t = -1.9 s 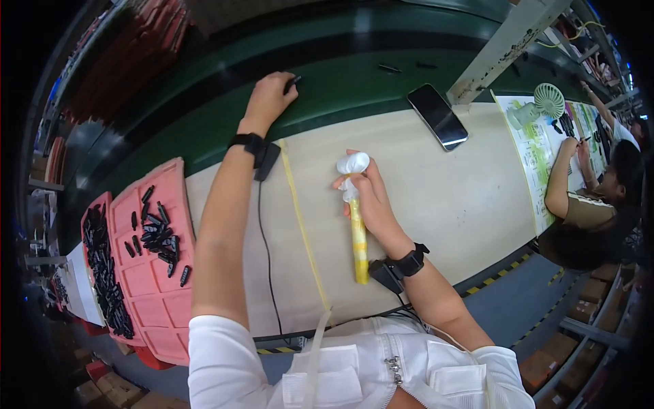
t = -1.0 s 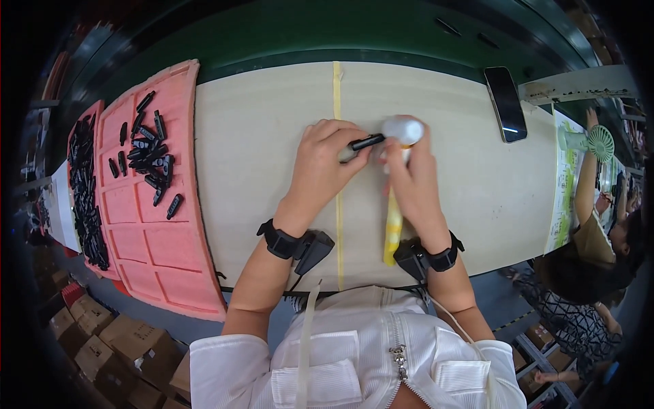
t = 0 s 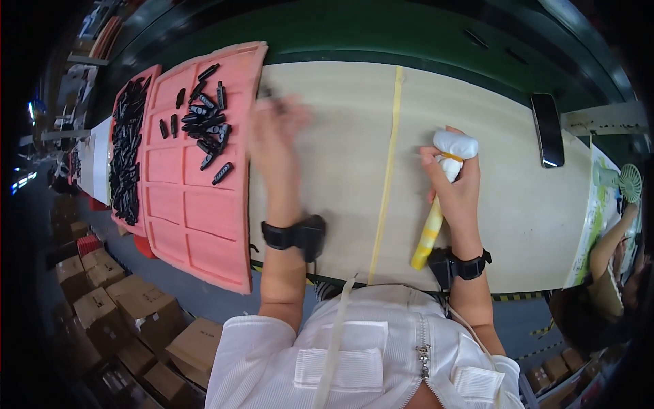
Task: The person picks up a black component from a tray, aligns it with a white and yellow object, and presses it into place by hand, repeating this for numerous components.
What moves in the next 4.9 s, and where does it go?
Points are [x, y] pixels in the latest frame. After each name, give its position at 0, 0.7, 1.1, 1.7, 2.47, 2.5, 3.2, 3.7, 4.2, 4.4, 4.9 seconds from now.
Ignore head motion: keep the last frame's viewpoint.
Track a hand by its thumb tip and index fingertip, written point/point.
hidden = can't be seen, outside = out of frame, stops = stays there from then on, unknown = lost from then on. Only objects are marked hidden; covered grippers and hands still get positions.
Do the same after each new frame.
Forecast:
white-headed mallet with yellow handle: [443, 189] [435, 188] [442, 188] [424, 197] [447, 186] [446, 187] [435, 188] [441, 191] [423, 194] [437, 193] [445, 193]
black plastic component: [475, 39] [455, 33] [431, 89] [403, 154] [420, 154] [418, 157] hidden hidden hidden hidden hidden
black plastic component: [516, 56] [516, 56] [516, 56] [516, 56] [516, 56] [516, 56] [516, 56] [425, 93] [406, 151] [412, 149] [416, 157]
left hand: [267, 104]/[282, 99] [444, 25]/[453, 15] [421, 103]/[420, 87] [406, 157]/[405, 143] [419, 166]/[421, 154] [418, 168]/[420, 157] [378, 39]/[382, 23] [422, 103]/[420, 87] [405, 159]/[407, 147] [407, 158]/[410, 142] [416, 161]/[418, 149]
right hand: [424, 155]/[442, 130] [422, 158]/[437, 132] [441, 154]/[445, 134] [422, 156]/[428, 134] [431, 153]/[449, 128] [430, 153]/[448, 129] [421, 158]/[434, 134] [441, 154]/[447, 132] [421, 162]/[429, 133] [434, 156]/[446, 135] [433, 154]/[453, 130]

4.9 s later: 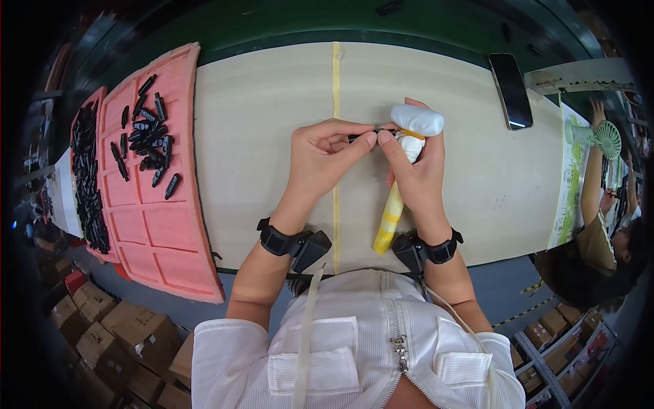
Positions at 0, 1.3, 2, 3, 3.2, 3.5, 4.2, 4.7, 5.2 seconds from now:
white-headed mallet with yellow handle: [404, 171] [393, 169] [378, 173] [397, 168] [398, 168] [398, 167] stops
black plastic component: [388, 8] [353, 18] [348, 131] [361, 136] [221, 85] [141, 169] hidden hidden hidden
black plastic component: [506, 33] [506, 33] [506, 33] [506, 33] [506, 33] [506, 33] [412, 0] [376, 112] [366, 118]
left hand: [368, 141]/[369, 127] [355, 25]/[351, 12] [355, 139]/[347, 103] [363, 140]/[362, 127] [226, 98]/[234, 90] [144, 135]/[158, 117] [403, 8]/outside [353, 124]/[350, 110] [356, 131]/[354, 118]
right hand: [384, 131]/[406, 103] [382, 136]/[396, 111] [366, 137]/[373, 106] [377, 130]/[396, 101] [376, 129]/[394, 104] [379, 126]/[396, 106] [376, 132]/[393, 106] [393, 131]/[398, 104] [379, 126]/[392, 102]

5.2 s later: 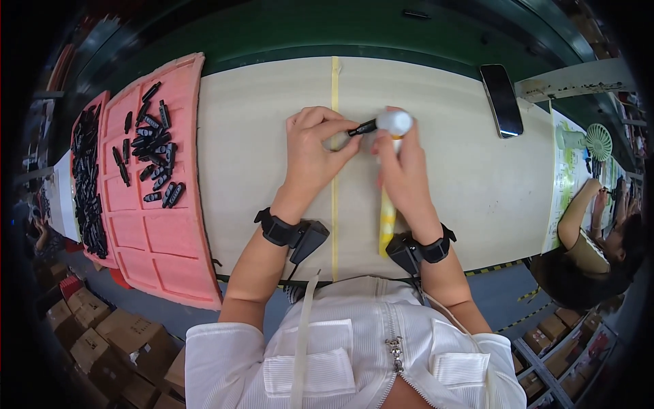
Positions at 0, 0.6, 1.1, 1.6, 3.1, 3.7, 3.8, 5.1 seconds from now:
white-headed mallet with yellow handle: [390, 172] [402, 172] [401, 173] [395, 175] [404, 172] [397, 175] [394, 175] [392, 180]
black plastic component: [364, 128] [385, 133] [189, 96] hidden hidden hidden hidden hidden
black plastic component: [415, 14] [415, 14] [415, 14] [415, 14] [361, 137] [365, 144] [358, 147] hidden
black plastic component: [483, 39] [483, 39] [483, 39] [483, 39] [483, 39] [483, 39] [483, 39] [357, 133]
left hand: [353, 141]/[352, 128] [366, 143]/[366, 133] [199, 113]/[201, 106] [343, 13]/outside [367, 145]/[365, 130] [368, 147]/[369, 137] [360, 146]/[361, 137] [360, 141]/[359, 129]
right hand: [376, 136]/[388, 113] [380, 135]/[403, 109] [381, 134]/[398, 113] [378, 139]/[395, 116] [390, 131]/[408, 109] [378, 139]/[401, 112] [374, 139]/[396, 114] [385, 144]/[391, 118]

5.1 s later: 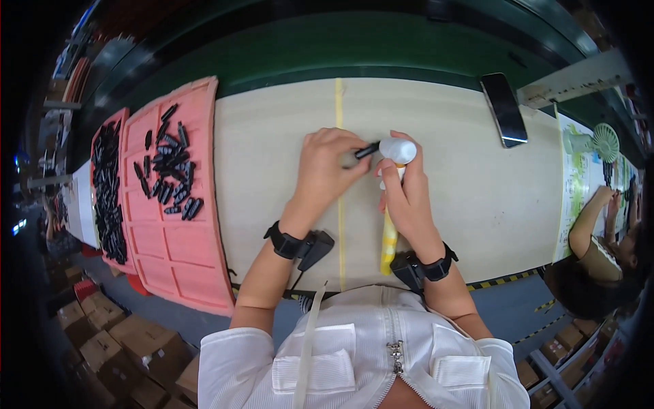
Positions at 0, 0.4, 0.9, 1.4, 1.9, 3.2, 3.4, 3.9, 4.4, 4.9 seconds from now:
black plastic component: [367, 150] [341, 165] [356, 168] [323, 155] hidden hidden hidden hidden hidden hidden
black plastic component: hidden hidden hidden hidden [388, 13] [352, 156] [359, 155] [364, 159] [263, 131] hidden
left hand: [364, 160]/[362, 148] [364, 168]/[362, 155] [370, 165]/[370, 156] [328, 160]/[324, 150] [239, 82]/[248, 76] [362, 163]/[359, 150] [360, 162]/[359, 148] [365, 162]/[365, 151] [274, 142]/[278, 132] [303, 79]/[307, 72]
right hand: [386, 162]/[392, 136] [374, 166]/[384, 140] [386, 156]/[403, 131] [375, 164]/[393, 134] [371, 166]/[390, 136] [369, 162]/[375, 134] [378, 158]/[386, 134] [381, 157]/[399, 130] [373, 160]/[390, 135] [371, 165]/[385, 138]

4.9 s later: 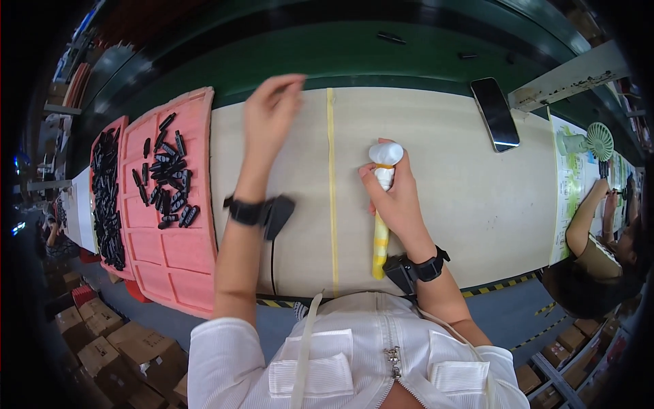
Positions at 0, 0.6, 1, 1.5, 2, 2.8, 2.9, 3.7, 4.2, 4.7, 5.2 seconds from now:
black plastic component: [390, 38] [377, 47] [364, 50] [350, 147] [338, 168] [347, 174] [346, 176] hidden hidden hidden hidden
black plastic component: [468, 56] [468, 56] [468, 56] [468, 56] [468, 56] [468, 56] [468, 56] [468, 56] [357, 79] [339, 165] [347, 168]
left hand: [297, 89]/[302, 82] [357, 50]/[365, 41] [362, 56]/[364, 44] [352, 158]/[350, 141] [356, 176]/[353, 160] [361, 176]/[363, 162] [360, 177]/[363, 163] [313, 61]/[313, 50] [349, 82]/[349, 69] [351, 170]/[347, 157] [357, 174]/[353, 162]
right hand: [364, 173]/[378, 146] [365, 174]/[378, 147] [365, 174]/[378, 147] [379, 167]/[381, 145] [365, 172]/[369, 144] [368, 165]/[388, 140] [368, 165]/[387, 140] [361, 172]/[378, 144] [370, 171]/[382, 146] [368, 169]/[372, 141] [377, 159]/[392, 136]

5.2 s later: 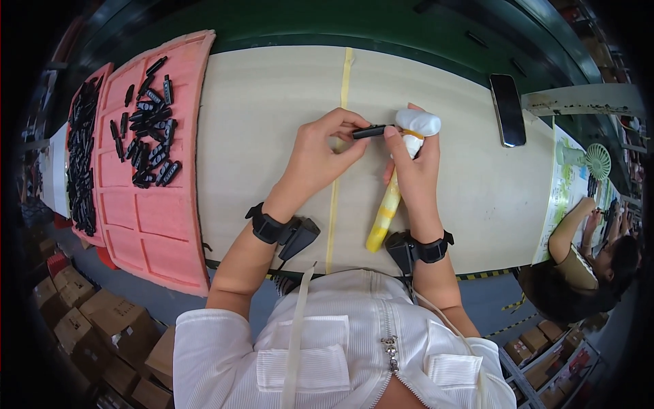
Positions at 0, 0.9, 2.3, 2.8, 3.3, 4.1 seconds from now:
white-headed mallet with yellow handle: [402, 172] [389, 174] [389, 177] [404, 171] [402, 174] [399, 175]
black plastic component: [421, 5] [421, 5] [363, 124] [364, 130] [369, 139] [276, 73]
left hand: [366, 141]/[364, 128] [155, 132]/[169, 116] [355, 141]/[355, 126] [363, 146]/[362, 131] [368, 145]/[370, 133] [253, 94]/[265, 82]
right hand: [393, 128]/[408, 108] [370, 139]/[390, 114] [385, 139]/[391, 112] [395, 132]/[408, 110] [384, 134]/[407, 108] [380, 135]/[403, 110]

